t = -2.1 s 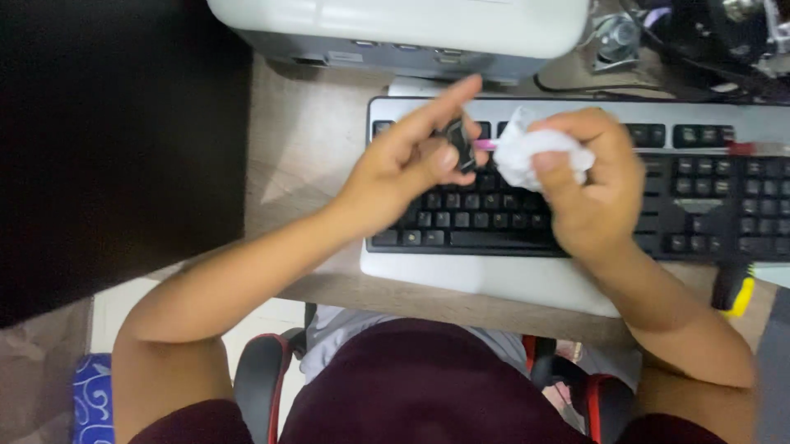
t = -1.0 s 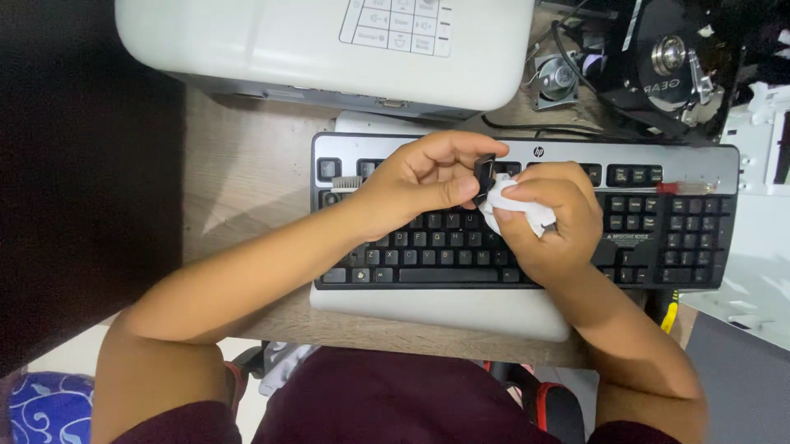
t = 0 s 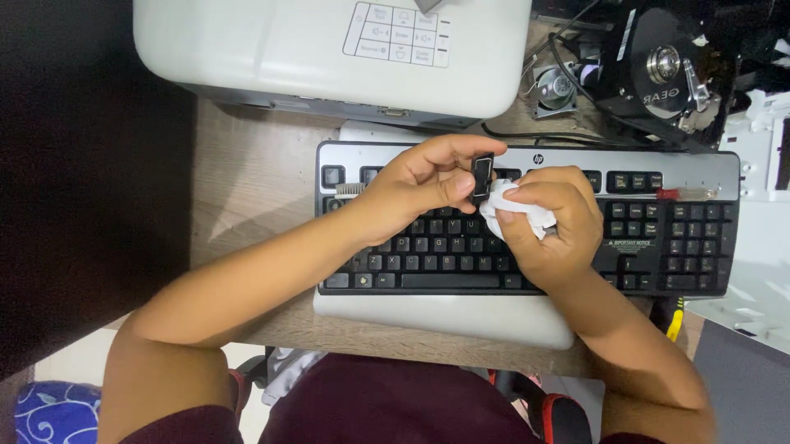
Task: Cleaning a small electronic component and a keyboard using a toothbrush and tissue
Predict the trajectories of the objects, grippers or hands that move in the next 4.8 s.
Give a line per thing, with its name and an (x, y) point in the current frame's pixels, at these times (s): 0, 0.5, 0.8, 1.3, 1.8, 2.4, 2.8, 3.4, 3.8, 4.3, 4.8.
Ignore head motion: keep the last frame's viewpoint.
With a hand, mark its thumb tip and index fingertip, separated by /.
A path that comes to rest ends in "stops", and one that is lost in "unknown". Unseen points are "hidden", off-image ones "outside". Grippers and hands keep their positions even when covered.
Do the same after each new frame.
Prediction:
black keycap: (481, 178) (482, 177) (483, 179) (481, 186) (480, 189) (481, 184) (479, 182) (489, 184) (494, 195) (481, 183) (483, 191)
crumpled white tissue: (513, 210) (513, 209) (518, 211) (522, 209) (511, 219) (520, 204) (520, 205) (511, 198) (510, 215) (530, 191) (533, 189)
left hand: (473, 178)/(496, 142) (474, 177)/(497, 142) (468, 183)/(489, 148) (475, 190)/(493, 157) (472, 190)/(492, 159) (472, 183)/(494, 156) (470, 181)/(494, 152) (480, 200)/(493, 172) (487, 211)/(493, 184) (475, 178)/(494, 153) (476, 190)/(493, 158)
right hand: (503, 200)/(510, 195) (505, 198)/(510, 195) (507, 205)/(518, 201) (516, 187)/(531, 189) (498, 205)/(513, 202) (519, 178)/(532, 178) (518, 183)/(531, 180) (509, 197)/(500, 186) (506, 195)/(520, 194) (537, 186)/(554, 173) (545, 172)/(562, 167)

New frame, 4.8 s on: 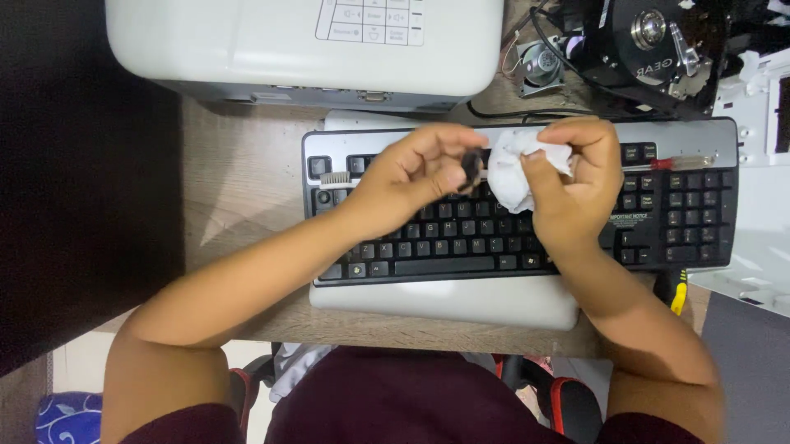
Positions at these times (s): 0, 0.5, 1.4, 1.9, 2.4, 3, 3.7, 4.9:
black keycap: (470, 170) (462, 144) (464, 144) (469, 157) stops
crumpled white tissue: (522, 165) (517, 162) (511, 167) (507, 163) (501, 164) (509, 164) (513, 165) (505, 158)
left hand: (463, 169)/(479, 136) (450, 144)/(468, 119) (454, 150)/(472, 118) (461, 164)/(478, 132) (461, 164)/(479, 133) (460, 162)/(479, 133) (456, 151)/(474, 125) (463, 160)/(475, 133)
right hand: (533, 146)/(550, 140) (512, 166)/(522, 159) (501, 168)/(506, 160) (504, 160)/(504, 163) (502, 177)/(489, 164) (485, 164)/(497, 123) (494, 171)/(515, 144) (484, 178)/(485, 165)

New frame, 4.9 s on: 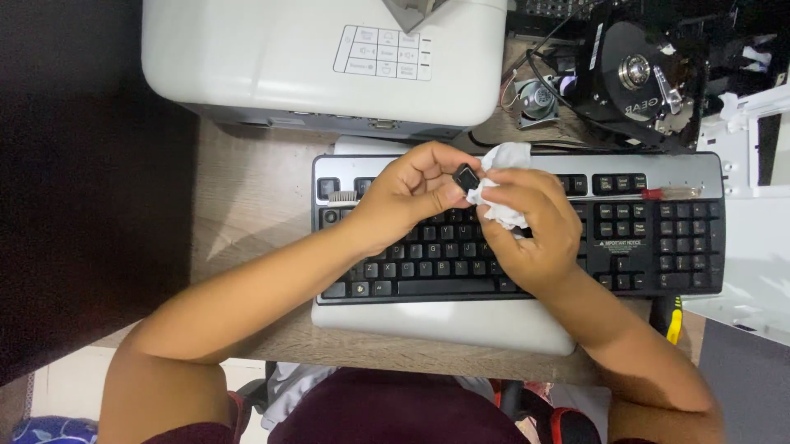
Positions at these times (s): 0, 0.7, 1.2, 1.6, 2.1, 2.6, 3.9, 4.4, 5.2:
black keycap: (465, 179) (475, 184) (475, 184) (473, 181) (469, 185) (481, 196) stops
crumpled white tissue: (502, 185) (501, 203) (503, 199) (501, 199) (512, 192) (508, 202) (508, 212) (508, 199) (512, 206)
left hand: (464, 186)/(475, 162) (464, 198)/(478, 170) (470, 199)/(481, 168) (468, 192)/(482, 164) (464, 180)/(486, 159) (474, 211)/(478, 191) (475, 206)/(483, 192) (475, 209)/(485, 191) (476, 214)/(483, 184)
right hand: (483, 203)/(484, 191) (470, 209)/(487, 198) (473, 205)/(490, 195) (476, 204)/(490, 194) (508, 191)/(513, 180) (489, 200)/(496, 194) (489, 196)/(503, 193) (488, 194)/(499, 190) (488, 199)/(506, 188)

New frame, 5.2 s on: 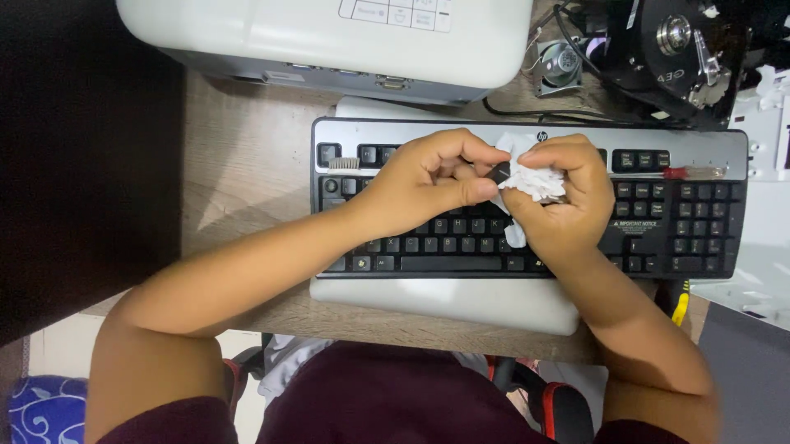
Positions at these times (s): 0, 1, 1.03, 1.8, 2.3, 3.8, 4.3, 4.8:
black keycap: (499, 173) (484, 149) (484, 149) (486, 149) (488, 163) (486, 161) (502, 174) (497, 165)
crumpled white tissue: (530, 181) (524, 174) (524, 174) (525, 165) (529, 166) (539, 165) (540, 176) (539, 167)
left hand: (492, 189)/(500, 157) (473, 144)/(490, 111) (472, 144)/(490, 112) (481, 157)/(488, 123) (483, 167)/(495, 140) (477, 153)/(500, 128) (492, 190)/(503, 161) (491, 187)/(499, 145)
right hand: (504, 172)/(525, 161) (525, 171)/(531, 158) (527, 175)/(530, 159) (499, 172)/(516, 163) (499, 166)/(525, 142) (540, 156)/(550, 142) (511, 175)/(530, 163) (529, 162)/(536, 145)

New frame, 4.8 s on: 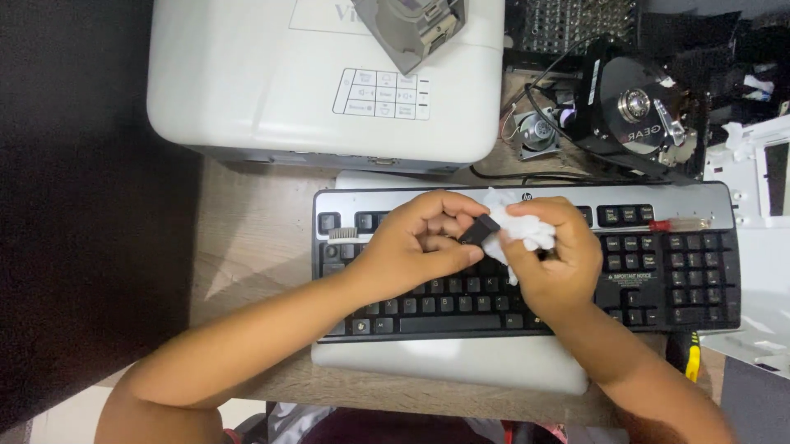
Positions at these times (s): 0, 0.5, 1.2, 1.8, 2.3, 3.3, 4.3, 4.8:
black keycap: (479, 231) (477, 232) (479, 220) (492, 215) (487, 223) (485, 231) (474, 237) (478, 232)
left hand: (474, 252)/(479, 211) (477, 260)/(483, 213) (472, 236)/(486, 205) (477, 242)/(490, 202) (470, 244)/(484, 211) (471, 252)/(484, 220) (473, 266)/(485, 211) (469, 259)/(481, 205)
right hand: (509, 226)/(513, 211) (491, 235)/(507, 226) (498, 233)/(515, 224) (481, 241)/(490, 227) (511, 215)/(520, 209) (509, 217)/(515, 208) (489, 234)/(500, 226) (507, 232)/(515, 229)

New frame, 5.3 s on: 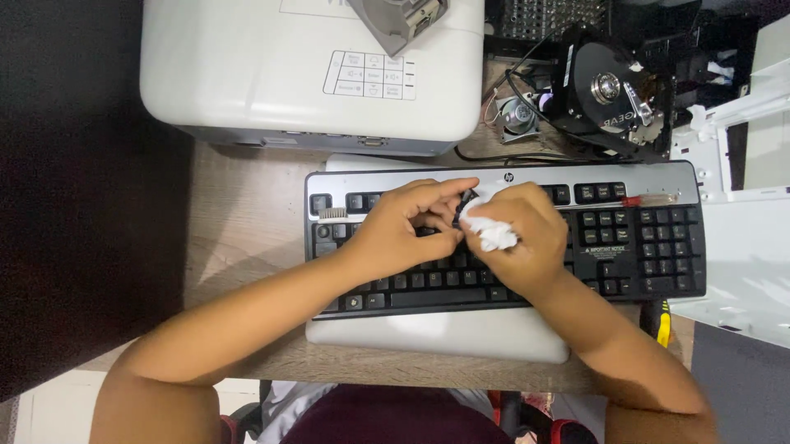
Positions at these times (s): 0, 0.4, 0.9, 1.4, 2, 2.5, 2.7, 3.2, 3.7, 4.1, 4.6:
black keycap: (464, 205) (467, 216) (466, 210) (467, 213) (458, 199) (466, 210) (453, 199) (448, 213) (453, 216) (460, 215) (460, 206)
crumpled white tissue: (489, 224) (505, 212) (504, 209) (503, 211) (489, 230) (501, 218) (490, 222) (497, 218) (498, 217) (502, 220) (494, 223)
left hand: (456, 237)/(468, 184) (459, 243)/(476, 190) (462, 225)/(477, 187) (462, 221)/(474, 196) (450, 205)/(458, 175) (458, 223)/(467, 196) (448, 204)/(453, 175) (458, 223)/(466, 198) (469, 225)/(477, 193) (464, 224)/(464, 207) (461, 222)/(465, 193)
right hand: (461, 222)/(473, 213) (481, 199)/(493, 195) (485, 199)/(494, 195) (481, 203)/(491, 199) (463, 219)/(473, 212) (479, 209)/(489, 203) (465, 213)/(474, 208) (477, 208)/(484, 200) (476, 210)/(486, 201) (485, 213)/(493, 206) (471, 212)/(478, 206)

